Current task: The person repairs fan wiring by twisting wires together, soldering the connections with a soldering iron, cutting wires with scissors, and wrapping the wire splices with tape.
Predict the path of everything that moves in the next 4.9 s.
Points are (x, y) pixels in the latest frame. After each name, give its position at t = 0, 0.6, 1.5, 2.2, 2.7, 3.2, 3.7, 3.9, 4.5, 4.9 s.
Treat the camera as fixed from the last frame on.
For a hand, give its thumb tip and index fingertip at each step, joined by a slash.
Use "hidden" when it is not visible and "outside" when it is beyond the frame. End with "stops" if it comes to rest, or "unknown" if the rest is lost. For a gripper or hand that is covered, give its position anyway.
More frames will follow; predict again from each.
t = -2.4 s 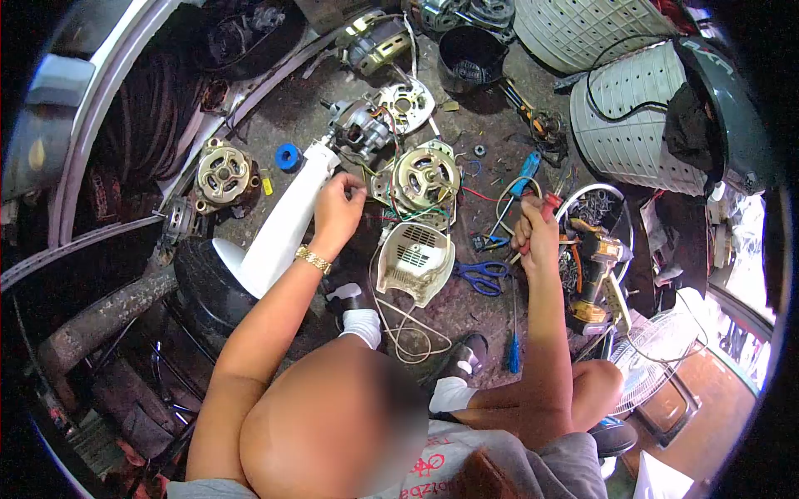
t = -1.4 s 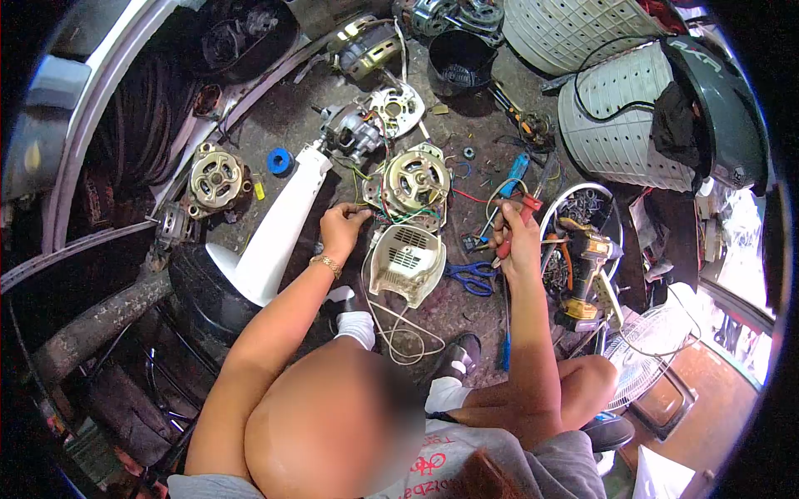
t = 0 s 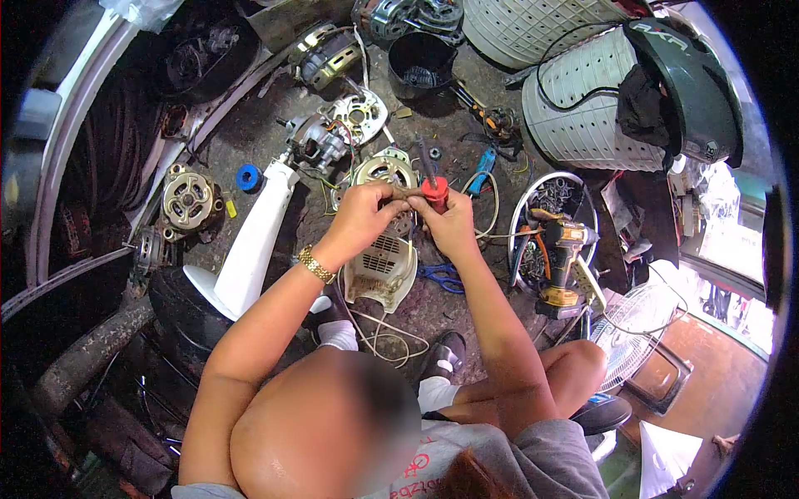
red-handled soldering iron: (434, 190) (455, 190) (438, 201) (438, 194) stops
right hand: (407, 205)/(409, 193) (428, 195)/(425, 198) (412, 211)/(409, 204) (410, 203)/(407, 202) (411, 202)/(409, 200) (411, 202)/(411, 197) (407, 202)/(409, 202) (408, 202)/(410, 203) (408, 201)/(408, 200) (415, 198)/(417, 202)

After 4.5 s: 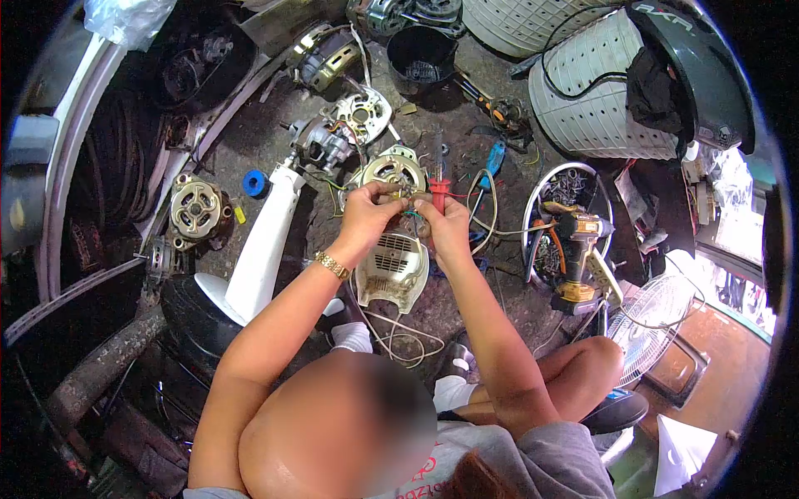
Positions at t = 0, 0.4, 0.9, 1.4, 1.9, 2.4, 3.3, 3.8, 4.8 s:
red-handled soldering iron: (439, 187) (441, 188) (438, 187) (439, 186) (439, 185) (437, 190) (494, 209) (465, 187) (476, 223)
blue solder spool: (256, 183) (256, 183) (256, 183) (256, 183) (256, 183) (256, 183) (270, 131) (395, 201) hidden
thin wire leads: (409, 200) (415, 201) (413, 201) (414, 199) (413, 200) (413, 200) (422, 202) (427, 203) (406, 198)
left hand: (406, 201)/(403, 190) (409, 205)/(407, 194) (409, 204)/(406, 194) (408, 203)/(406, 192) (409, 204)/(405, 193) (254, 145)/(241, 145) (255, 106)/(258, 106) (414, 207)/(411, 201) (394, 196)/(392, 192)
right hand: (416, 200)/(416, 199) (423, 196)/(425, 201) (418, 198)/(419, 204) (419, 198)/(419, 203) (420, 198)/(420, 203) (418, 199)/(418, 202) (490, 221)/(497, 218) (435, 203)/(438, 205) (483, 235)/(485, 219)

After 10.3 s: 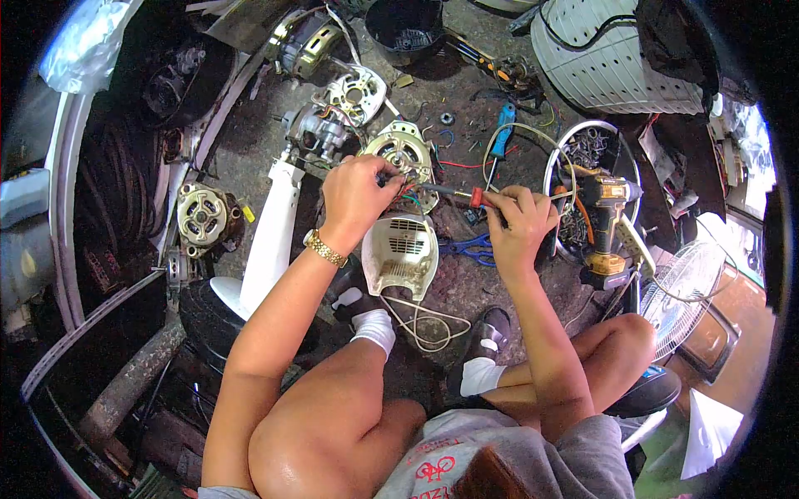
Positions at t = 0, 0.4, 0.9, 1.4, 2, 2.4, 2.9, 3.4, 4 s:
red-handled soldering iron: (478, 198) (478, 198) (477, 197) (475, 197) (477, 198) (502, 170) (472, 28) (456, 18) (462, 25)
blue solder spool: (382, 180) (382, 180) (382, 179) (381, 179) (381, 179) (363, 172) (240, 166) (256, 161) (262, 161)
left hand: (397, 181)/(389, 177) (397, 180)/(389, 177) (396, 181)/(388, 178) (397, 181)/(389, 178) (396, 180)/(388, 178) (386, 172)/(377, 170) (229, 142)/(231, 146) (249, 149)/(249, 152) (265, 139)/(273, 142)
right hand: (490, 207)/(490, 198) (490, 207)/(490, 199) (488, 207)/(488, 199) (487, 206)/(488, 198) (488, 208)/(488, 199) (508, 187)/(516, 170) (477, 46)/(480, 34) (455, 43)/(457, 23) (521, 76)/(531, 66)

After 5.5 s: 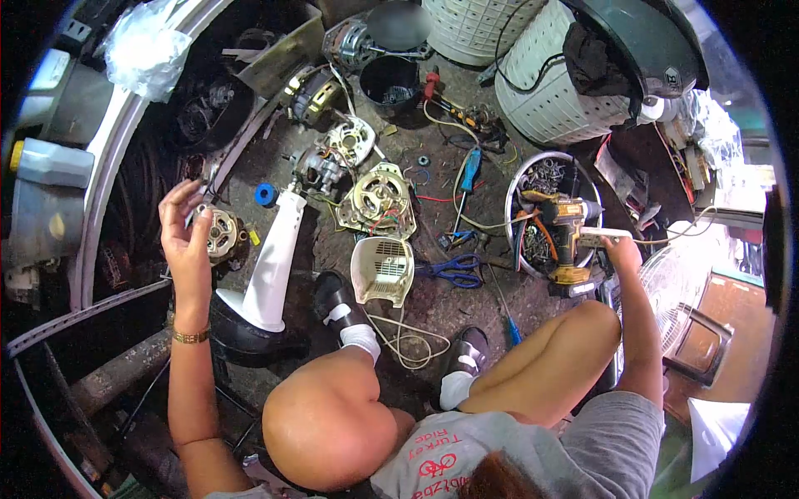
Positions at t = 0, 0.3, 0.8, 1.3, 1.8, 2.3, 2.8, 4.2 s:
red-handled soldering iron: (431, 84) (431, 84) (431, 84) (433, 79) (383, 1) (381, 13) (361, 34) (361, 34)
white plastic fan motor cover: (382, 269) (382, 269) (382, 269) (382, 269) (382, 269) (382, 269) (382, 269) (381, 294)
thin wire leads: (206, 200) (208, 215) (331, 111) (301, 154) (291, 157) (280, 162) (286, 174) (363, 269)
left hand: (205, 210)/(193, 183) (210, 222)/(198, 196) (331, 130)/(326, 104) (300, 164)/(299, 146) (291, 167)/(288, 150) (280, 173)/(276, 156) (285, 182)/(283, 165) (353, 279)/(362, 264)
right hand: (603, 241)/(621, 243) (606, 235)/(625, 219) (458, 124)/(461, 108) (427, 83)/(431, 85) outside (394, 9)/(406, 3) (388, 33)/(390, 6) (407, 257)/(396, 258)

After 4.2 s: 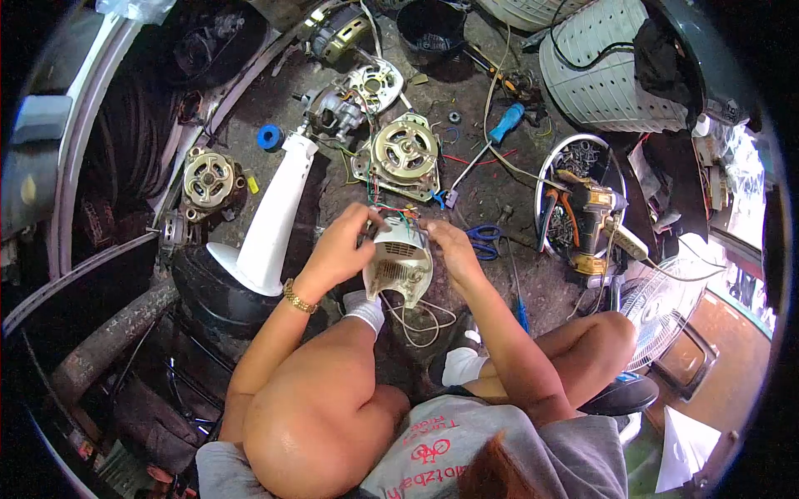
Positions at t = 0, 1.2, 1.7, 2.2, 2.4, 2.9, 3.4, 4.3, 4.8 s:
blue-handled scissors: (481, 240) (481, 240) (466, 237) (454, 225) (450, 228) (498, 254) (436, 221) stops
white plastic fan motor cover: (399, 262) (375, 225) stops
thin wire leads: (382, 232) (401, 220) (393, 206) (392, 194) (394, 195) (389, 188) (386, 194) stops
left hand: (370, 243)/(381, 226) (395, 225)/(395, 226) (385, 210)/(381, 208) (386, 195)/(386, 195) (387, 194)/(385, 195) (382, 189)/(382, 189) (384, 195)/(386, 191) (383, 199)/(389, 197) (384, 200)/(394, 199)
right hand: (431, 222)/(417, 221) (407, 214)/(405, 213) (483, 260)/(478, 244) (482, 232)/(465, 214) (475, 229)/(453, 214) (522, 282)/(509, 256) (433, 259)/(449, 215) (455, 244)/(451, 211) (461, 243)/(454, 211)

